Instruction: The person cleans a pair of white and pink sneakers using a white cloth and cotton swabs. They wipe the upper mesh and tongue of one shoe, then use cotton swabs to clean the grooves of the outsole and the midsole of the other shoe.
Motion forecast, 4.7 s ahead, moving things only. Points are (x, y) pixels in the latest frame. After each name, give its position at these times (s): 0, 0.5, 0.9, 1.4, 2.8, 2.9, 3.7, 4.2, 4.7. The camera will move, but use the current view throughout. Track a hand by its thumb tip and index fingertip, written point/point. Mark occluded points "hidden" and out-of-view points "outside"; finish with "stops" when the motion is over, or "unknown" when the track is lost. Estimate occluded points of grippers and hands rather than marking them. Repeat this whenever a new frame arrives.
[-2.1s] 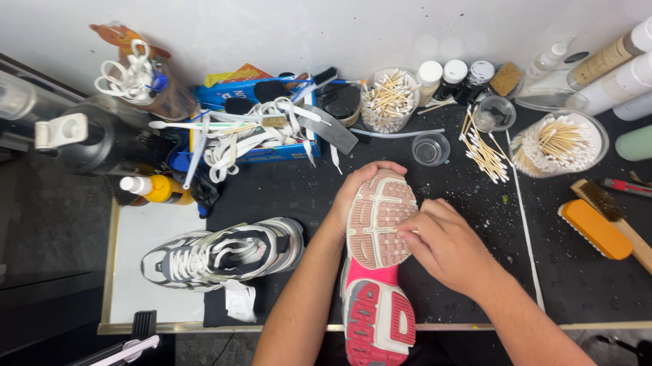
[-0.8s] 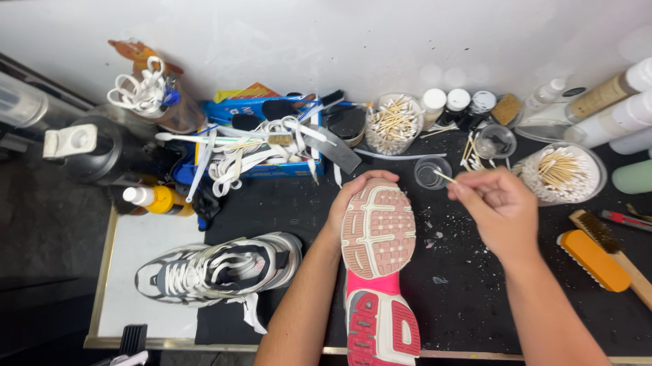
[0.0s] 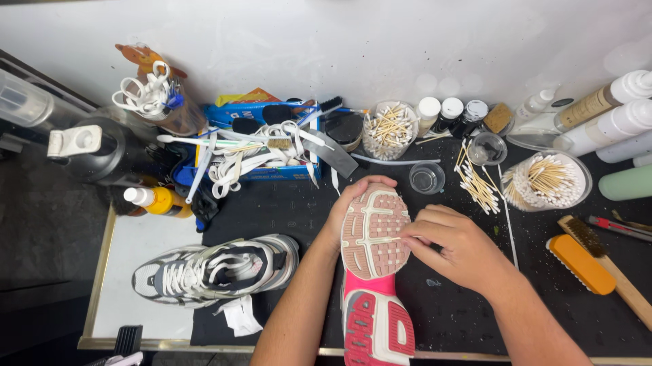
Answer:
white and grey sneaker with pink sole: (374, 278) (374, 283) (374, 284) (372, 281) (380, 288) (381, 289) (386, 289) stops
wooden cotton swab: (397, 239) (384, 245) (374, 248) (367, 246) (390, 224) (387, 229) (442, 184) (431, 181) (416, 234)
left hand: (364, 180)/(392, 183) (360, 185)/(389, 185) (361, 185)/(389, 185) (359, 184)/(389, 185) (369, 189)/(394, 190) (369, 189)/(394, 190) (377, 191)/(399, 194) stops
right hand: (406, 245)/(405, 236) (397, 252)/(394, 242) (390, 254)/(385, 246) (381, 255)/(377, 246) (394, 234)/(392, 226) (394, 236)/(392, 228) (441, 192)/(442, 187) (433, 185)/(436, 183) (416, 234)/(415, 231)

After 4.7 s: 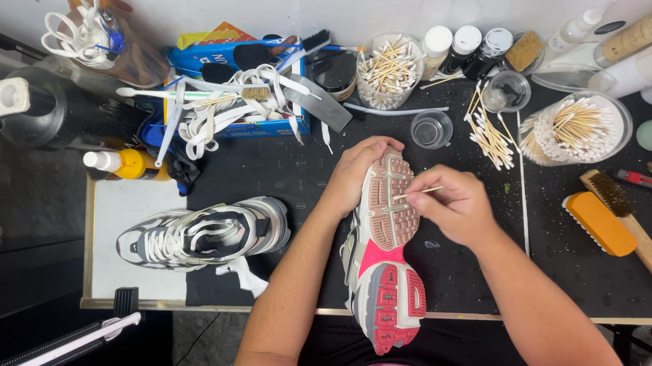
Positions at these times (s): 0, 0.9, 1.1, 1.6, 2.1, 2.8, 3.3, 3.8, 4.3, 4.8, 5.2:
white and grey sneaker with pink sole: (383, 248) (387, 250) (386, 250) (387, 250) (386, 249) (382, 251) (367, 254) (361, 246) (364, 238) stops
wooden cotton swab: (418, 192) (415, 191) (415, 195) (414, 193) (413, 192) (410, 207) (428, 189) (429, 194) (437, 189) (448, 174) (474, 133)
left hand: (380, 143)/(400, 149) (384, 146)/(404, 151) (384, 146)/(403, 151) (383, 146)/(403, 151) (382, 147)/(402, 152) (378, 148)/(400, 150) (362, 151)/(400, 152) (333, 147)/(379, 139) (328, 138)/(372, 128) (327, 134)/(371, 124) (329, 131)/(375, 122)
right hand: (418, 193)/(416, 189) (411, 193)/(407, 188) (412, 195)/(408, 191) (411, 196)/(406, 192) (409, 198)/(405, 192) (409, 206)/(405, 201) (422, 191)/(421, 184) (422, 195)/(421, 187) (432, 188)/(430, 182) (443, 171)/(446, 166) (470, 133)/(472, 130)

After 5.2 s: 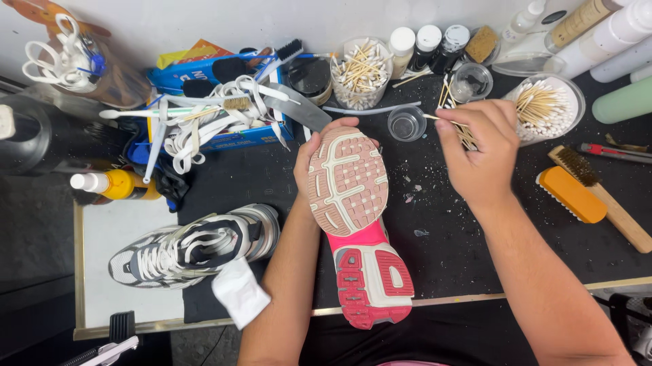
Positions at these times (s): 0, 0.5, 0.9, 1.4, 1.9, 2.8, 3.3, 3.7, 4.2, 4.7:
white and grey sneaker with pink sole: (358, 227) (353, 224) (370, 210) (390, 189) (414, 192) (423, 169) (425, 179) (423, 178) (413, 176) (400, 194)
left hand: (314, 132)/(356, 120) (295, 135)/(334, 116) (263, 157)/(291, 120) (280, 167)/(294, 122) (297, 160)/(323, 134) (299, 160)/(323, 151) (307, 180)/(338, 167) (307, 168)/(345, 153) (300, 154)/(335, 145) (324, 190)/(328, 177)
right hand: (442, 120)/(443, 117) (378, 169)/(382, 112) (469, 221)/(406, 191) (494, 210)/(449, 172) (529, 199)/(471, 167) (538, 198)/(509, 137) (534, 202)/(508, 140) (523, 209)/(506, 146) (526, 208)/(503, 149) (479, 203)/(464, 153)

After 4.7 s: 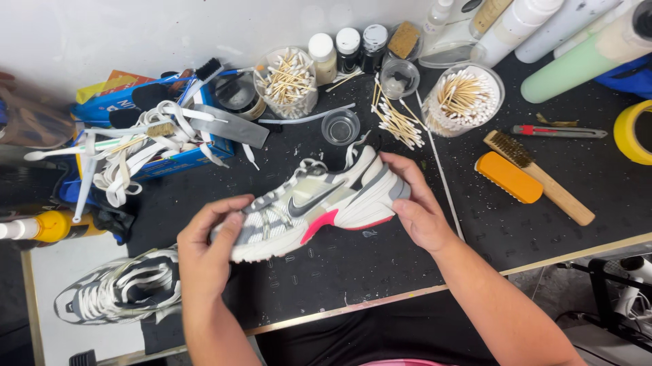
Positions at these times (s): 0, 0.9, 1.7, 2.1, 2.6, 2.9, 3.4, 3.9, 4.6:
white and grey sneaker with pink sole: (321, 208) (327, 227) (319, 228) (316, 228) (314, 231) (320, 229) (323, 228) (326, 232) (333, 222)
pale blue toothbrush with black bristles: (297, 121) (297, 121) (291, 123) (284, 113) (177, 84) (179, 106) stops
left hand: (242, 218)/(247, 203) (344, 234)/(343, 193) (341, 236)/(340, 196) (339, 237)/(338, 197) (338, 239)/(338, 199) (339, 238)/(341, 198) (338, 233)/(336, 191) (353, 259)/(333, 207) (316, 247)/(329, 215)
right hand: (397, 206)/(383, 157) (369, 120)/(357, 100) (337, 101)/(333, 94) (338, 97)/(328, 88) (228, 99)/(222, 82) (315, 139)/(312, 109) (460, 100)/(465, 94) (440, 99)/(454, 88) (453, 90)/(471, 88)

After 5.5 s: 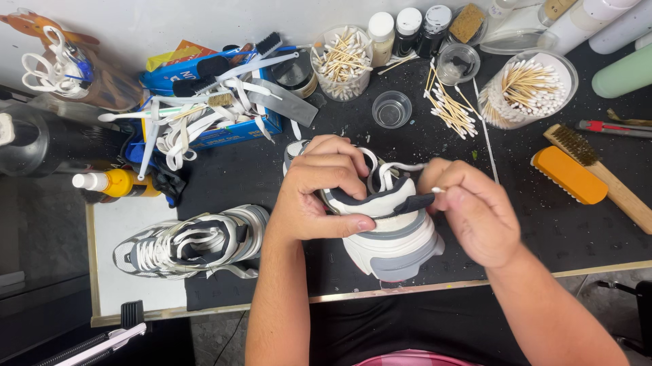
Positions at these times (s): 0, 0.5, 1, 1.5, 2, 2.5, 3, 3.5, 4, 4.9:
white and grey sneaker with pink sole: (372, 208) (339, 201) (346, 189) (351, 194) (359, 183) (363, 178) (346, 183) (340, 180) (340, 181) (347, 178)
wooden cotton swab: (443, 192) (420, 145) (455, 147) (430, 146) (468, 120) (464, 126) (463, 97) (397, 114) (454, 149) (427, 205)
left hand: (372, 230)/(356, 200) (365, 242)/(348, 221) (363, 200)/(351, 184) (365, 204)/(353, 187) (405, 178)/(391, 158) (379, 186)/(373, 140) (367, 191)/(359, 152) (363, 188)/(358, 141) (362, 187)/(367, 147) (382, 219)/(382, 150)
right hand: (455, 193)/(440, 202) (422, 155)/(415, 158) (417, 192)/(442, 178) (393, 201)/(437, 170) (428, 156)/(454, 141) (430, 151)/(452, 141) (449, 126)/(451, 136) (400, 117)/(398, 112) (456, 154)/(449, 144) (426, 212)/(426, 200)

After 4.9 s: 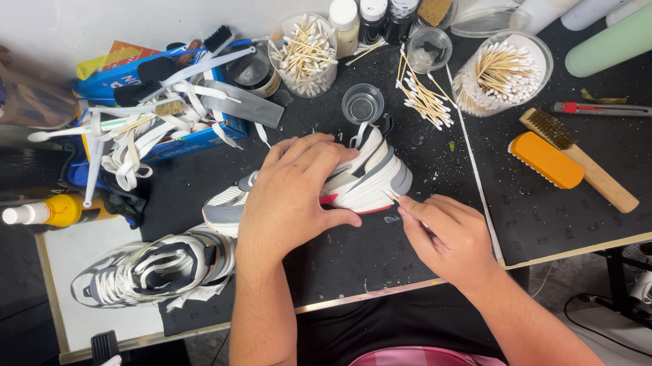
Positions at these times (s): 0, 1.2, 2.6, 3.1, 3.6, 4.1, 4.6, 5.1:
wooden cotton swab: (406, 205) (412, 210) (432, 190) (385, 97) (430, 160) (410, 207) (399, 188) (398, 188)
right hand: (407, 213)/(406, 201) (406, 214)/(405, 201) (423, 190)/(424, 177) (381, 104)/(378, 99) (430, 161)/(427, 152) (406, 208)/(405, 196) (408, 191)/(402, 181) (405, 188)/(403, 180)

